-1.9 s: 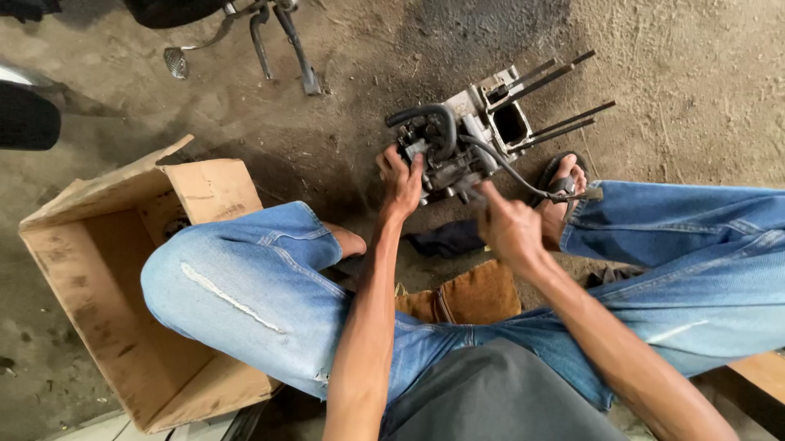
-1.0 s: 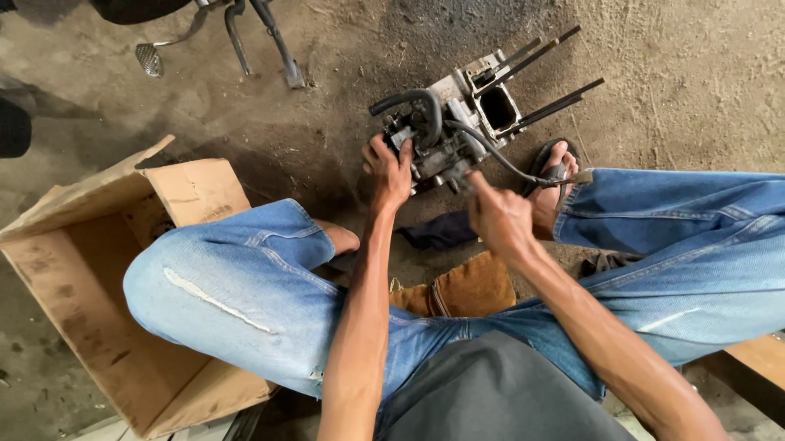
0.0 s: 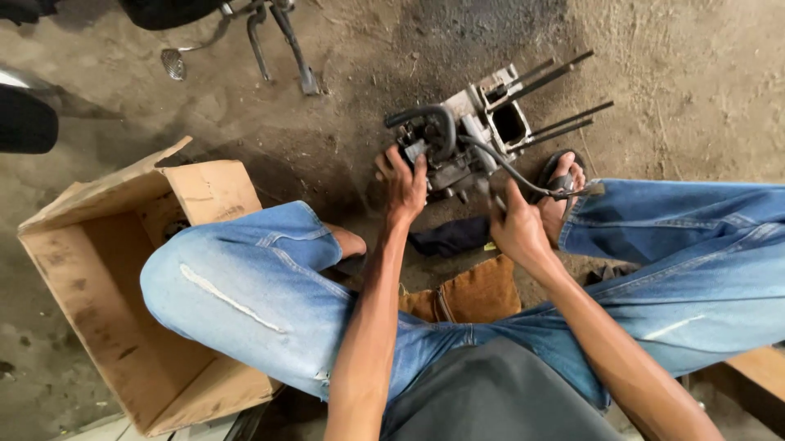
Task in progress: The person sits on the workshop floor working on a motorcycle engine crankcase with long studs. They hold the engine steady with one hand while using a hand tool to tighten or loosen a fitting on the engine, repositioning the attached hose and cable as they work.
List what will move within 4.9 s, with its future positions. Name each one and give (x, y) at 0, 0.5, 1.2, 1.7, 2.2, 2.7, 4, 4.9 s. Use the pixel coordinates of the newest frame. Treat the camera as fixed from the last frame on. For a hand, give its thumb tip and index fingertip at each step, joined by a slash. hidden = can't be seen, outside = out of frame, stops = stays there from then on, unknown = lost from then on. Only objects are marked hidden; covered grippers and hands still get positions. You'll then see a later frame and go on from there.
slim metal hand tool: (497, 200) (523, 208) (556, 210) (489, 138) (490, 125) (485, 150) (501, 128) (501, 128)
left hand: (421, 158)/(397, 146) (434, 165)/(406, 144) (485, 156)/(454, 144) (464, 151)/(442, 120) (464, 157)/(429, 128) (465, 163)/(435, 137) stops
right hand: (493, 207)/(503, 182) (515, 217)/(528, 183) (560, 230)/(556, 212) (493, 143)/(495, 123) (497, 134)/(498, 122) (479, 159)/(487, 145) (507, 137)/(510, 134) (503, 144)/(504, 139)

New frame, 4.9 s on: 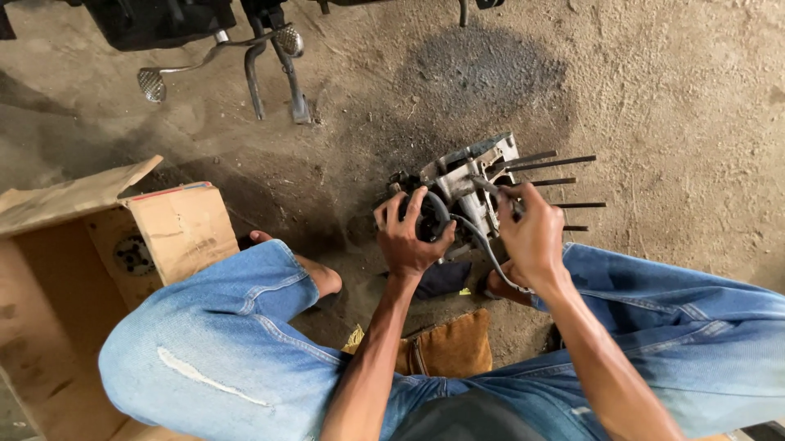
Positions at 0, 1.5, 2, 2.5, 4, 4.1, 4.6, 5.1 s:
slim metal hand tool: (495, 192) (471, 199) (493, 191) (498, 218) (493, 208) (499, 222) (491, 202) (496, 218)
right hand: (497, 209)/(496, 202) (483, 206)/(484, 197) (496, 203)/(501, 193) (502, 233)/(498, 204) (495, 217)/(495, 195) (501, 229)/(501, 203) (492, 214)/(492, 191) (500, 212)/(501, 190)

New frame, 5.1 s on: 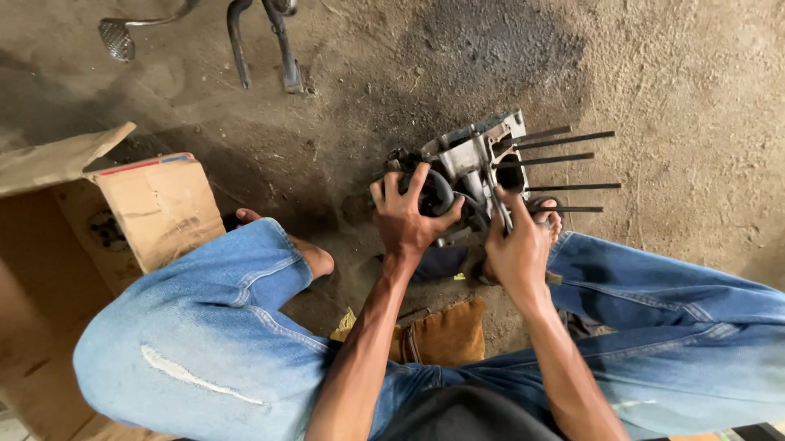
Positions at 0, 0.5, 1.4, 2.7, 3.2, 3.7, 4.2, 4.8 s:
slim metal hand tool: (500, 206) (490, 178) (502, 208) (508, 212) (496, 198) (504, 201) (505, 209) (504, 209)
right hand: (505, 200)/(507, 177) (492, 192)/(495, 170) (504, 221)/(505, 200) (512, 222)/(513, 202) (499, 204)/(501, 191) (503, 207)/(502, 190) (503, 215)/(506, 201) (502, 208)/(508, 192)

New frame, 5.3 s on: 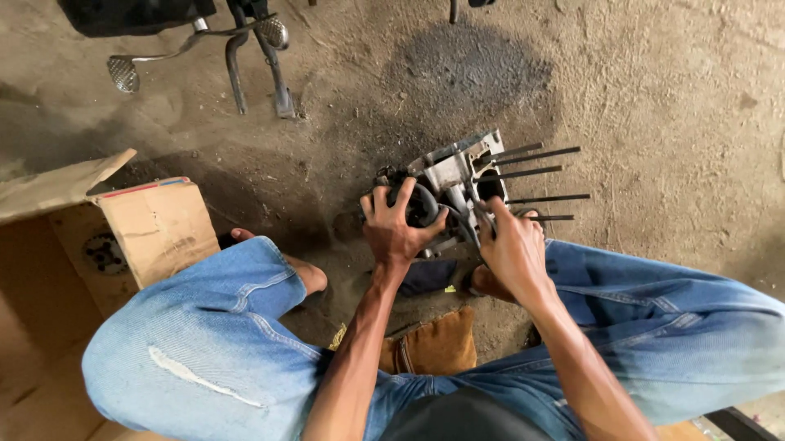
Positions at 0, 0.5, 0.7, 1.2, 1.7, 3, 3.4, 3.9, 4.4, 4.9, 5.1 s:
slim metal hand tool: (485, 213) (485, 211) (472, 187) (466, 171) (495, 222) (487, 219) (483, 213) (479, 206) (485, 231) (485, 239) (483, 232)
right hand: (483, 219)/(486, 202) (484, 219)/(489, 202) (471, 194)/(475, 181) (471, 181)/(477, 162) (500, 234)/(500, 209) (488, 223)/(492, 206) (484, 220)/(485, 204) (481, 211)/(484, 195) (482, 232)/(485, 215) (485, 246)/(488, 228) (486, 240)/(494, 225)

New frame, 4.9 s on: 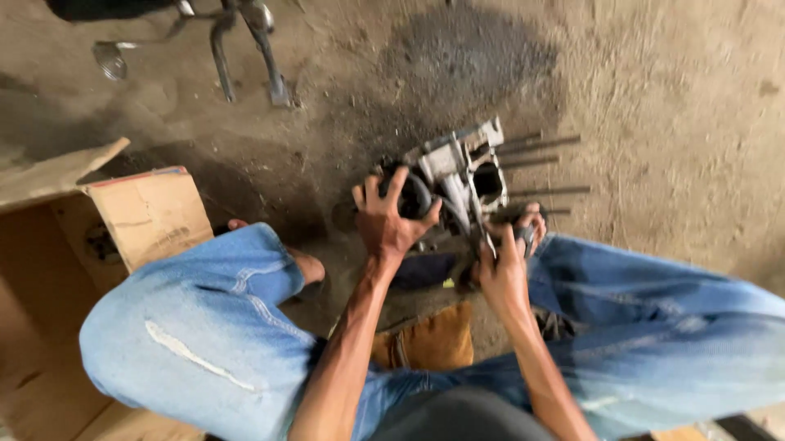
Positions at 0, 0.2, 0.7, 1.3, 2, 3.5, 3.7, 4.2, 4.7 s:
slim metal hand tool: (486, 236) (483, 230) (484, 231) (481, 224) (482, 226) (482, 224) (485, 230) (478, 203) (480, 199)
right hand: (485, 243)/(489, 226) (487, 237)/(495, 222) (484, 240)/(488, 225) (480, 226)/(487, 209) (484, 233)/(488, 219) (479, 231)/(485, 215) (486, 230)/(491, 214) (474, 205)/(480, 186) (479, 207)/(486, 188)

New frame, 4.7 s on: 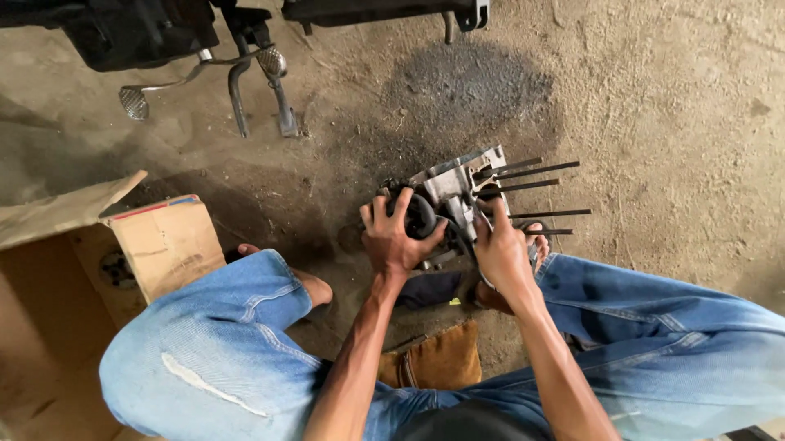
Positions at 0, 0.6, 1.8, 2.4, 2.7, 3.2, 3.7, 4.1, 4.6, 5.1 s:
slim metal hand tool: (482, 213) (482, 213) (489, 204) (492, 213) (498, 217) (467, 204) (477, 200) (479, 199) (470, 211) (462, 195)
right hand: (481, 221)/(487, 203) (480, 216)/(484, 194) (483, 213)/(489, 194) (493, 223)/(489, 205) (498, 225)/(497, 205) (466, 208)/(467, 194) (481, 200)/(484, 190) (478, 204)/(482, 190) (473, 208)/(479, 191) (470, 206)/(471, 183)

